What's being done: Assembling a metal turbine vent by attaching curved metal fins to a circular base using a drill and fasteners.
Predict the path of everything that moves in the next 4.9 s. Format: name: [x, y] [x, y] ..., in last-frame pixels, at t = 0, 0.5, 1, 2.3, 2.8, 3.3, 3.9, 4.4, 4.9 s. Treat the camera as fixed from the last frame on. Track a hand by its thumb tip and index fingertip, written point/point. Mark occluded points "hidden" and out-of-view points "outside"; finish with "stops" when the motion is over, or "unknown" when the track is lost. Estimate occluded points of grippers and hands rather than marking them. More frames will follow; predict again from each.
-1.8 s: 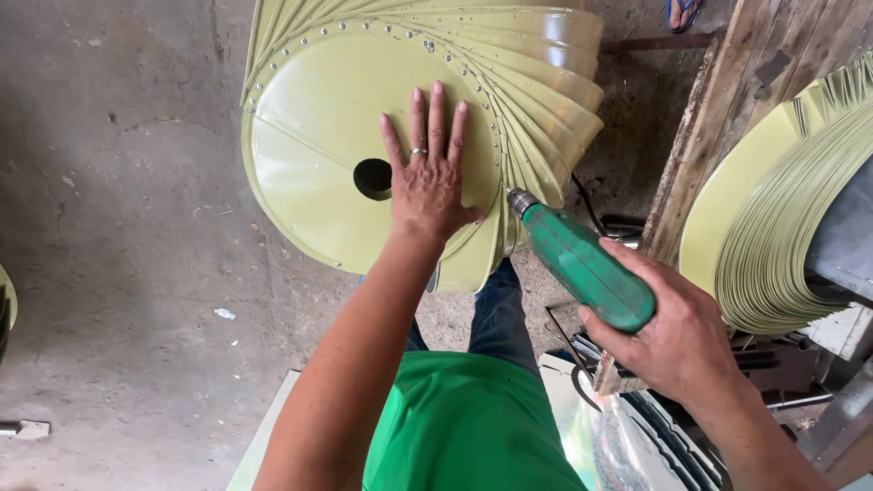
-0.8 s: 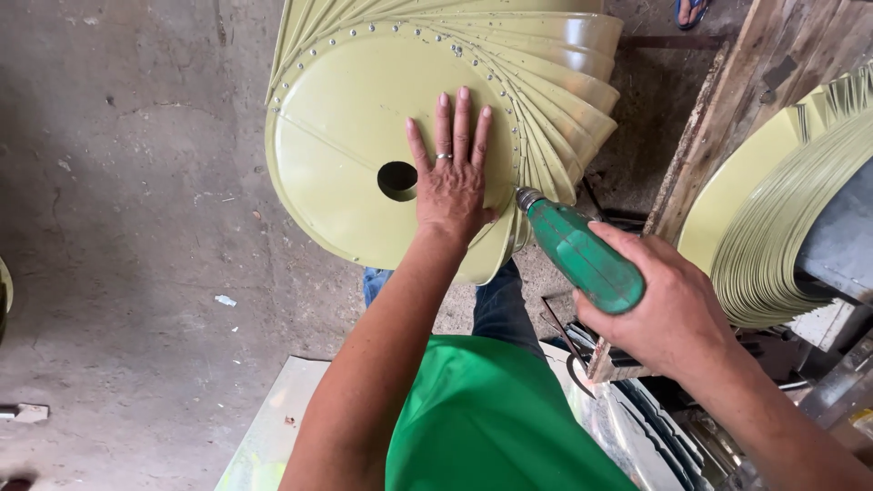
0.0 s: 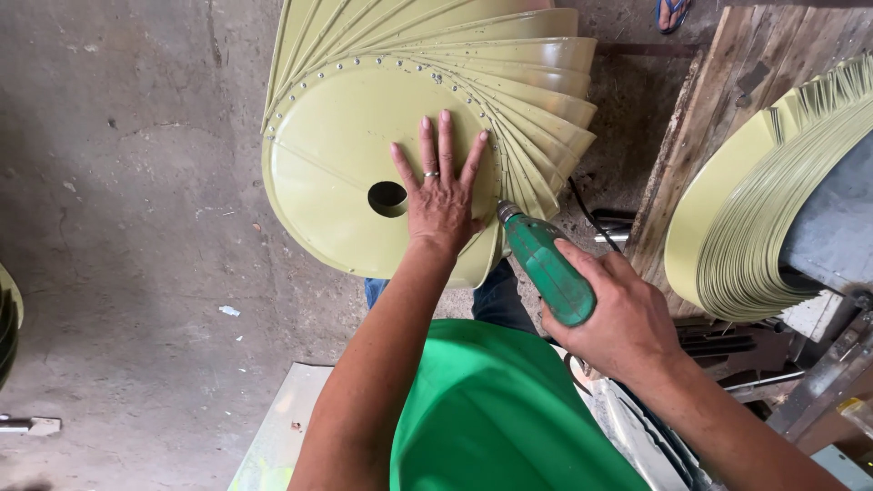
green electric drill: [548, 267] [603, 277] [607, 284] [601, 279] [585, 266] [600, 331] [624, 417] outside outside
partly built turbine vent with round top plate: [398, 177] [410, 176] [413, 177] [412, 176] [408, 171] [416, 186] [417, 197] [410, 210] [406, 208]
left hand: [483, 225]/[482, 131] [486, 227]/[483, 128] [486, 228]/[482, 128] [486, 227]/[482, 126] [488, 224]/[480, 122] [489, 224]/[484, 125] [482, 230]/[480, 127] [474, 236]/[467, 137] [472, 227]/[452, 145]
right hand: [548, 307]/[564, 238] [543, 313]/[560, 247] [537, 320]/[556, 253] [535, 318]/[554, 250] [529, 310]/[547, 242] [532, 315]/[558, 249] [557, 377]/[592, 329] [562, 401]/[591, 364] [558, 387]/[587, 349]

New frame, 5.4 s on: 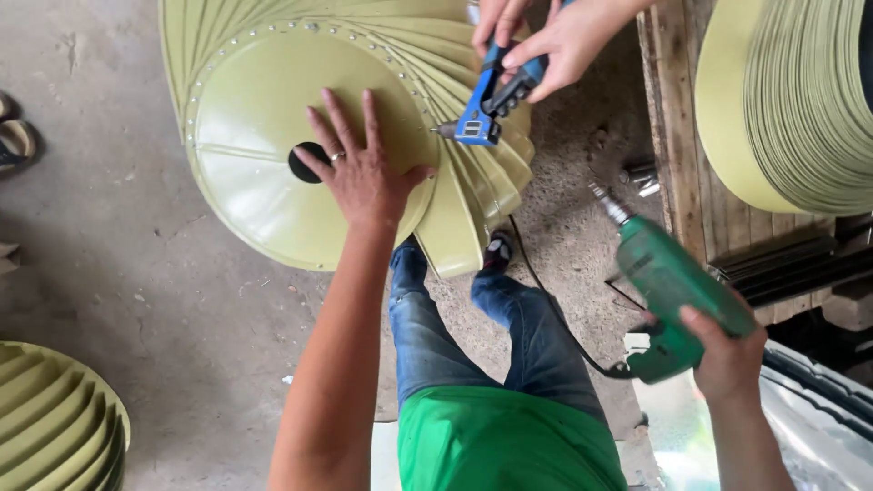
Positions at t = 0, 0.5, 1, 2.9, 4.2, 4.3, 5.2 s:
green electric drill: [675, 289] [746, 222] [745, 220] [677, 252] stops
curved pale green metal fin: hidden hidden hidden hidden [480, 251] [473, 247] [451, 251]
partly built turbine vent with round top plate: [323, 143] [351, 143] hidden [367, 167] [302, 175] [301, 173] [305, 160]
left hand: [435, 175]/[363, 88] [417, 183]/[347, 92] unknown
right hand: [680, 312]/[686, 275] [759, 230]/[712, 218] [737, 235]/[703, 229] unknown

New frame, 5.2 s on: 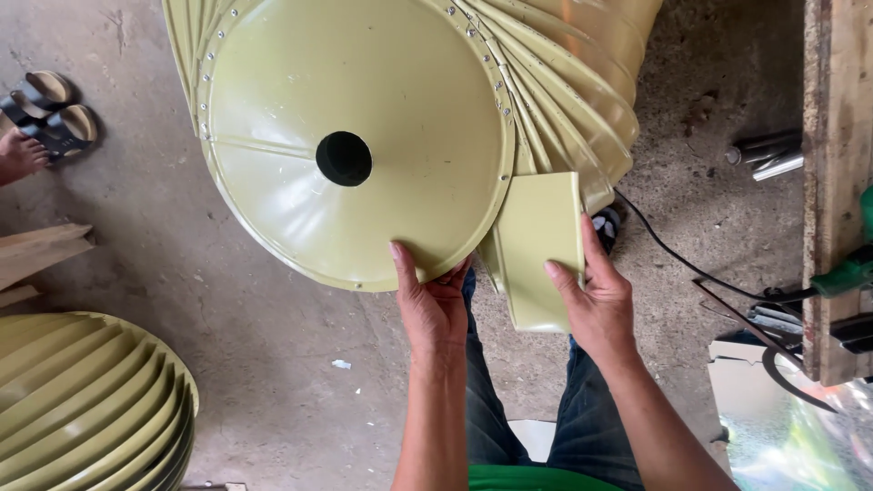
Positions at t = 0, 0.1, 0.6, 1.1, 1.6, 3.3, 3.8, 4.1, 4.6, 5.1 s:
curved pale green metal fin: [537, 251] [518, 242] [507, 244] [502, 236] [503, 230] [499, 241] stops
partly built turbine vent with round top plate: [360, 136] [357, 138] [358, 132] [355, 119] [358, 120] hidden hidden hidden [360, 121] [361, 120]
left hand: [391, 249]/[412, 227] [391, 251]/[414, 229] [391, 244]/[418, 231] [416, 239]/[415, 265] [411, 3]/outside unknown
right hand: [550, 268]/[582, 215] [526, 256]/[556, 203] [504, 224]/[534, 165] [508, 219]/[540, 158] [514, 216]/[532, 159] [507, 202]/[533, 147] [547, 251]/[580, 213] [559, 256]/[568, 230] [525, 244]/[531, 236] [531, 232]/[530, 233]

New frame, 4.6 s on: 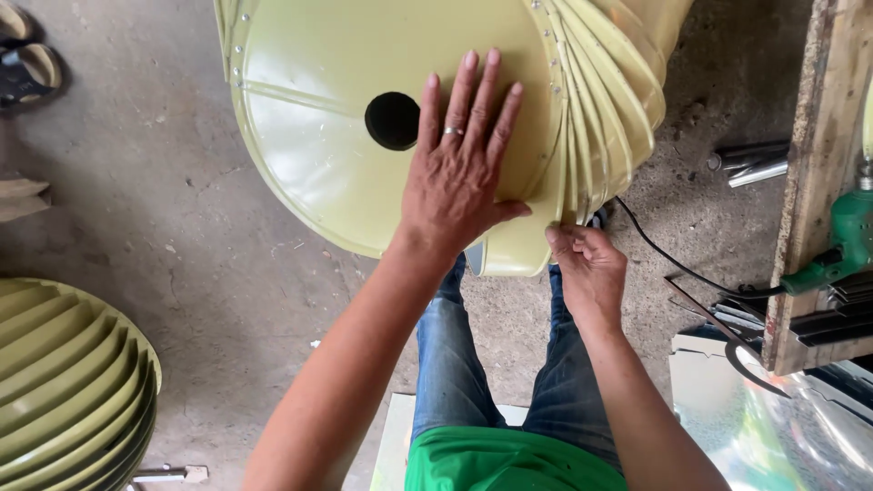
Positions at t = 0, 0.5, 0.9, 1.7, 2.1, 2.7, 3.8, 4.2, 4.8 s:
green electric drill: [850, 240] [850, 240] [850, 240] [850, 240] [850, 240] [850, 240] [842, 229] [845, 221] outside
curved pale green metal fin: [524, 235] [521, 235] [519, 233] [521, 229] [519, 230] [523, 229] [545, 218] stops
partly built turbine vent with round top plate: [406, 101] [404, 100] [401, 103] [404, 96] [401, 96] [402, 95] [408, 93] [389, 99] [398, 110]
left hand: [530, 217]/[517, 77] [523, 212]/[508, 78] [525, 209]/[509, 81] [532, 204]/[513, 70] [532, 203]/[516, 69] [531, 204]/[516, 70] [506, 94]/[448, 45] [480, 92]/[428, 55] [476, 107]/[445, 71]
right hand: [550, 236]/[554, 228] [554, 224]/[552, 225] [559, 226]/[554, 225] [543, 224]/[545, 222] [541, 222]/[542, 221] [540, 223]/[540, 223] [812, 259]/[788, 271] [819, 264]/[799, 264] outside

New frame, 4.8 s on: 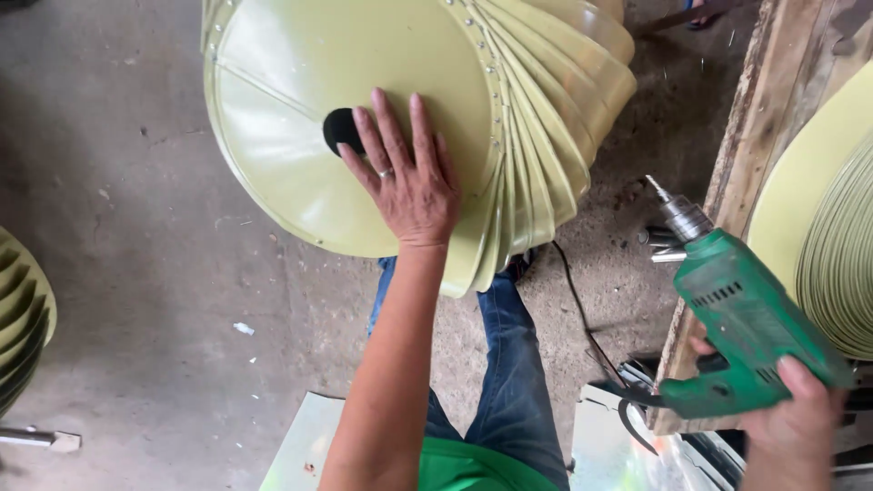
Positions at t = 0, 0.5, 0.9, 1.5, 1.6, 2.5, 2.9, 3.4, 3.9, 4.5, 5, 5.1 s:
green electric drill: [753, 322] [602, 265] [593, 256] [564, 243] [564, 240] [540, 235] [538, 237] stops
left hand: [434, 126]/[411, 87] [434, 135]/[413, 96] [438, 140]/[419, 100] [442, 141]/[421, 100] [442, 142]/[421, 99] [465, 130]/[445, 91] stops
right hand: [791, 353]/[747, 308] [601, 317]/[639, 243] [595, 309]/[629, 236] [560, 298]/[589, 212] [559, 294]/[587, 209] [550, 292]/[569, 195] [548, 297]/[564, 200] [545, 302]/[560, 203] [548, 303]/[561, 205] [544, 310]/[556, 208] [543, 306]/[556, 207] [545, 303]/[559, 205]

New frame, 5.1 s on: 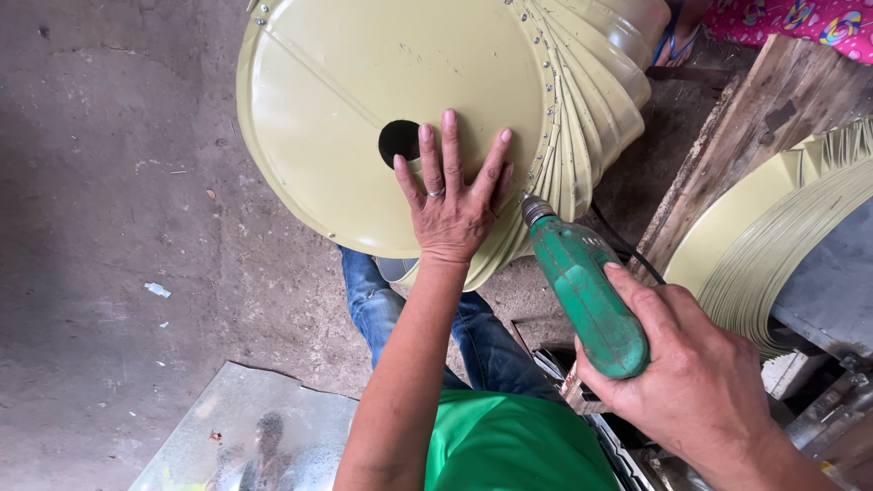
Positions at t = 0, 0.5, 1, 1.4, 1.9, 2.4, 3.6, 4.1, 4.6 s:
green electric drill: [588, 292] [597, 281] [589, 282] [584, 270] [661, 344] [649, 404] [652, 326] [653, 336] [653, 336]
partly built turbine vent with round top plate: [406, 117] [411, 115] [408, 116] [415, 113] [413, 109] [437, 127] hidden [412, 147] [427, 124]
left hand: [508, 161]/[506, 128] [508, 161]/[507, 126] [508, 160]/[506, 125] [510, 156]/[508, 121] [515, 157]/[514, 122] [504, 147]/[506, 110] unknown
right hand: [583, 347]/[614, 269] [586, 336]/[617, 261] [586, 335]/[617, 260] [581, 319]/[610, 250] [646, 391]/[689, 319] [669, 420]/[637, 385] [652, 336]/[647, 344] [478, 273]/[494, 255] [495, 274]/[496, 264]

